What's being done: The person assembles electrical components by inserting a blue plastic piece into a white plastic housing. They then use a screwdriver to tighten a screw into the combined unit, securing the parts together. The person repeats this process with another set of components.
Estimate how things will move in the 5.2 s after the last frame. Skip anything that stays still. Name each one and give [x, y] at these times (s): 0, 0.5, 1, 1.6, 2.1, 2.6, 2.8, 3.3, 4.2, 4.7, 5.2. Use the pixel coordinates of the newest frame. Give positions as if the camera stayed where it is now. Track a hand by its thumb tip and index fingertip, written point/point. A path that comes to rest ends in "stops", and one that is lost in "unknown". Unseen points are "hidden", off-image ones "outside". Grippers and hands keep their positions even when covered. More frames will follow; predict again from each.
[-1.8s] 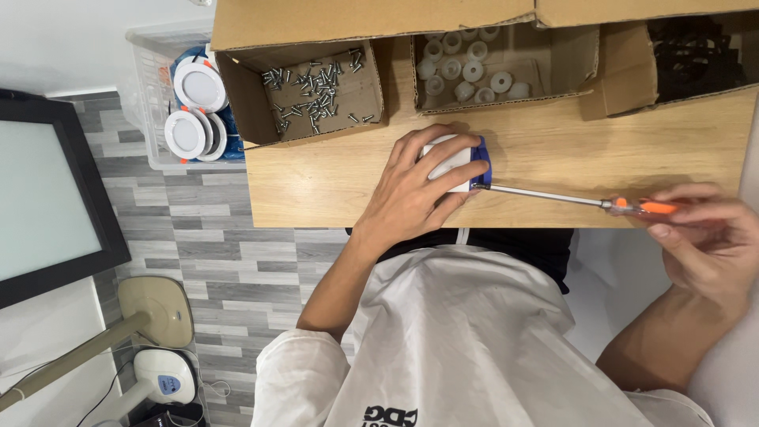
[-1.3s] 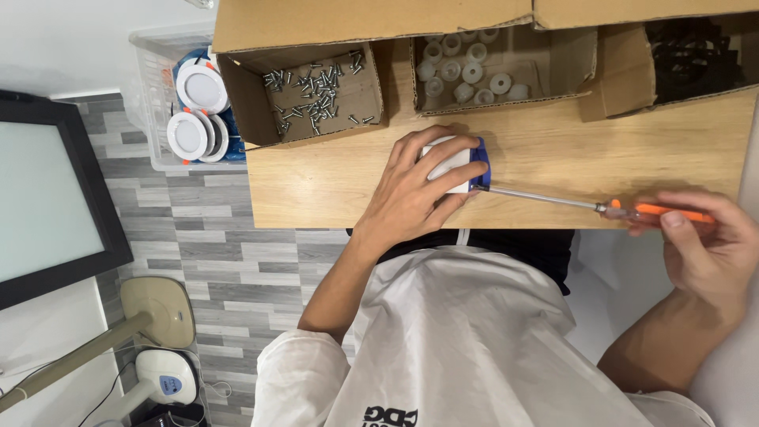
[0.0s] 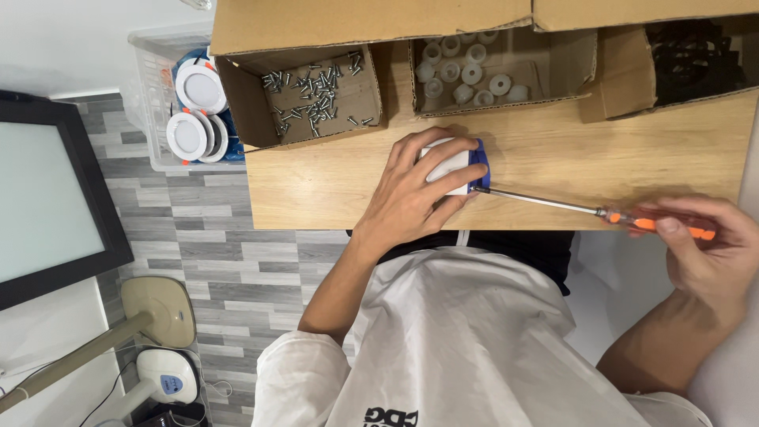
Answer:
orange-handled screwdriver: [606, 213] [606, 211] [607, 208] [607, 207] [605, 207] [603, 210] [607, 206] [605, 209] [630, 190] [607, 193] [597, 214]
blue socket with flip lid and black back: [479, 166] [479, 166] [479, 165] [478, 166] [477, 166] [477, 166] [479, 165] [485, 167] [490, 192] [483, 183] [487, 214]
white plastic housing: [447, 166] [446, 166] [447, 165] [446, 166] [445, 166] [444, 166] [446, 165] [450, 166] [455, 189] [454, 171] [449, 194]
small metal screw: [472, 187] [471, 187] [470, 187] [470, 187] [468, 188] [467, 188] [468, 186] [471, 187] [340, 101] hidden hidden
left hand: [473, 190]/[483, 170] [472, 188]/[482, 171] [471, 186]/[478, 173] [463, 190]/[475, 174] [461, 187]/[475, 176] [463, 186]/[474, 176] [465, 186]/[475, 177] [473, 186]/[477, 177] [343, 111]/[324, 125] [489, 216]/[497, 172] [501, 244]/[505, 190]
right hand: [660, 218]/[666, 202] [675, 202]/[655, 199] [677, 203]/[657, 197] [663, 228]/[669, 199] [651, 223]/[672, 209] [657, 220]/[672, 205] [651, 229]/[681, 213] [668, 220]/[670, 208] [688, 206]/[692, 204] [635, 212]/[649, 195] [610, 218]/[632, 205]

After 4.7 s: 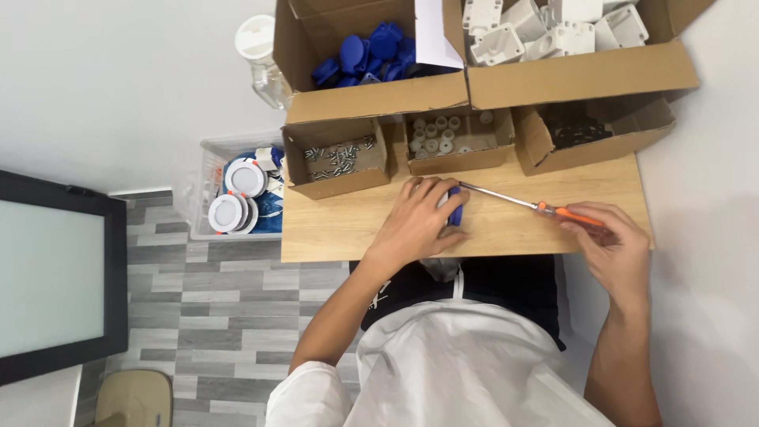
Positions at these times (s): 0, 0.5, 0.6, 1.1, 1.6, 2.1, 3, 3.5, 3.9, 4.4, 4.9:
orange-handled screwdriver: [538, 206] [531, 215] [530, 216] [538, 221] [538, 221] [538, 221] [534, 195] [508, 130] [475, 47] [513, 37] [496, 23]
blue socket with flip lid and black back: [455, 206] [456, 215] [463, 221] [490, 243] [424, 202] [329, 219] [150, 180] [217, 50] [353, 16] [375, 17] [373, 9]
white plastic housing: [436, 206] [433, 217] [437, 223] [430, 217] stops
left hand: [464, 235]/[464, 198] [470, 240]/[467, 199] [476, 244]/[478, 203] [500, 275]/[509, 237] [410, 230]/[418, 183] [290, 235]/[308, 186] [61, 212]/[88, 188] [161, 62]/[217, 27] outside outside outside
right hand: [565, 225]/[570, 211] [546, 226]/[555, 212] [532, 230]/[536, 215] [508, 238]/[510, 221] [559, 218]/[566, 208] [630, 148]/[629, 139] [536, 197]/[527, 184] unknown

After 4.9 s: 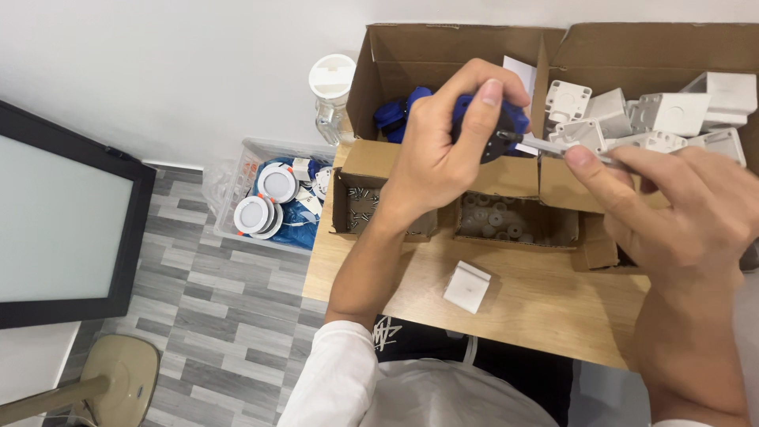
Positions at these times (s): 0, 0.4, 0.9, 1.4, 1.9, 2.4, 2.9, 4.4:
orange-handled screwdriver: [617, 163] [633, 172] [639, 183] [633, 194] [636, 191] [635, 193] [629, 190] [653, 216]
blue socket with flip lid and black back: [490, 126] [492, 129] [492, 133] [489, 136] [469, 133] [491, 134] [490, 129] [560, 162]
left hand: [497, 87]/[523, 105] [501, 98]/[525, 111] [499, 99]/[524, 111] [489, 104]/[512, 118] [464, 103]/[491, 108] [482, 99]/[505, 118] [473, 98]/[501, 111] [607, 207]/[616, 122]
right hand: [622, 146]/[569, 157] [609, 151]/[572, 153] [610, 153]/[563, 168] [627, 167]/[554, 170] [600, 160]/[558, 173] [612, 175]/[550, 178] [623, 163]/[547, 174] [577, 210]/[602, 159]

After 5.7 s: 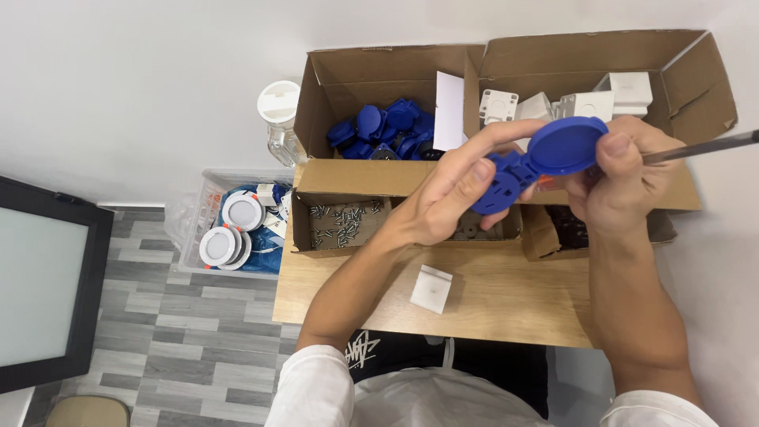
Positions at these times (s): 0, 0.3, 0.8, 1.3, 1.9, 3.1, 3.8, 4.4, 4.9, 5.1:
orange-handled screwdriver: [646, 159] [634, 200] [574, 229] [636, 215] [576, 208] [578, 209] [581, 206] [574, 212] [570, 209] [560, 211]
blue socket with flip lid and black back: [512, 176] [500, 175] [497, 186] [500, 185] [495, 179] [492, 169] [490, 155] [493, 154] [470, 152] [435, 132]
left hand: [488, 167]/[545, 125] [471, 159]/[544, 124] [474, 165]/[543, 125] [479, 162]/[556, 134] [470, 142]/[537, 120] [515, 188]/[517, 128] [499, 188]/[497, 110] [502, 182]/[506, 109] [473, 170]/[490, 102] [474, 160]/[445, 87]
right hand: [615, 136]/[607, 179] [596, 183]/[566, 150] [497, 222]/[535, 186] [590, 209]/[563, 156] [499, 222]/[548, 148] [518, 172]/[535, 137] [529, 177]/[558, 108] [520, 170]/[530, 158] [512, 171]/[537, 128] [501, 177]/[512, 152]

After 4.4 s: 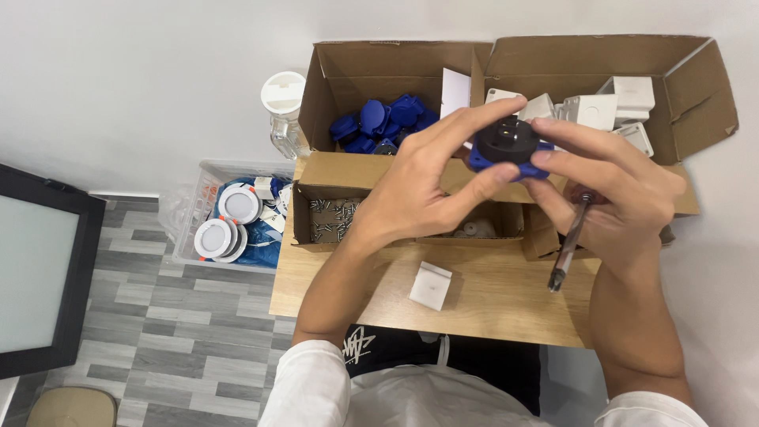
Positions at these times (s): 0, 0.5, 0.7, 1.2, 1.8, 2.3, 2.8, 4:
orange-handled screwdriver: [582, 210] [578, 207] [568, 208] [491, 264] [466, 282] [460, 286] [493, 272] [601, 260]
blue socket with flip lid and black back: [508, 147] [484, 145] [451, 122] [300, 101] [253, 92] [304, 81] [379, 124] [408, 115]
white plastic housing: [431, 286] [431, 286] [431, 286] [431, 286] [426, 291] [426, 291] [447, 263] [547, 218]
left hand: [513, 177]/[520, 104] [482, 166]/[504, 96] [485, 155]/[459, 79] [255, 63]/[312, 61] [190, 72]/[238, 50] [332, 81]/[315, 52] [381, 100]/[372, 73] [538, 269]/[544, 170]
right hand: [529, 166]/[540, 155] [520, 167]/[548, 124] [509, 173]/[522, 148] [440, 262]/[443, 236] [437, 307]/[427, 286] [429, 314]/[421, 275] [459, 299]/[435, 250] [568, 269]/[596, 199]

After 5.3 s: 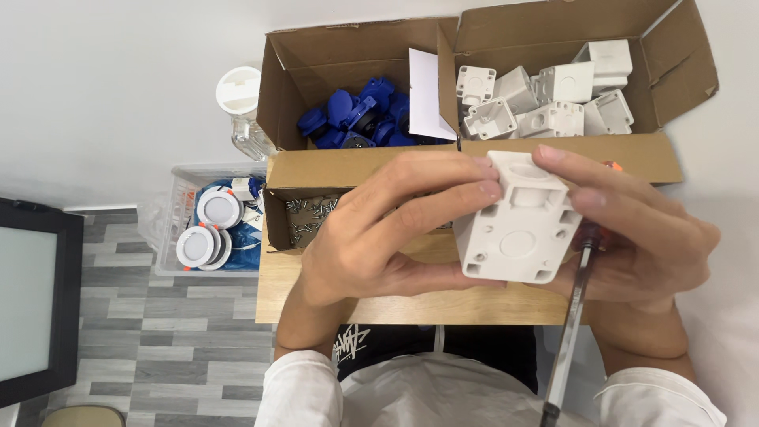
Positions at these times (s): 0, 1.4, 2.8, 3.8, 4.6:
orange-handled screwdriver: [587, 259] [578, 272] [576, 266] [582, 273] [575, 280]
white plastic housing: [516, 219] [505, 232] [507, 215] [466, 209] [469, 213]
left hand: [499, 274]/[488, 188] [484, 290]/[487, 207] [491, 267]/[485, 211] [475, 241]/[450, 169] [476, 244]/[469, 184]
right hand: [549, 254]/[584, 194] [558, 240]/[576, 241] [557, 226]/[576, 226] [508, 235]/[557, 239] [515, 244]/[533, 241]

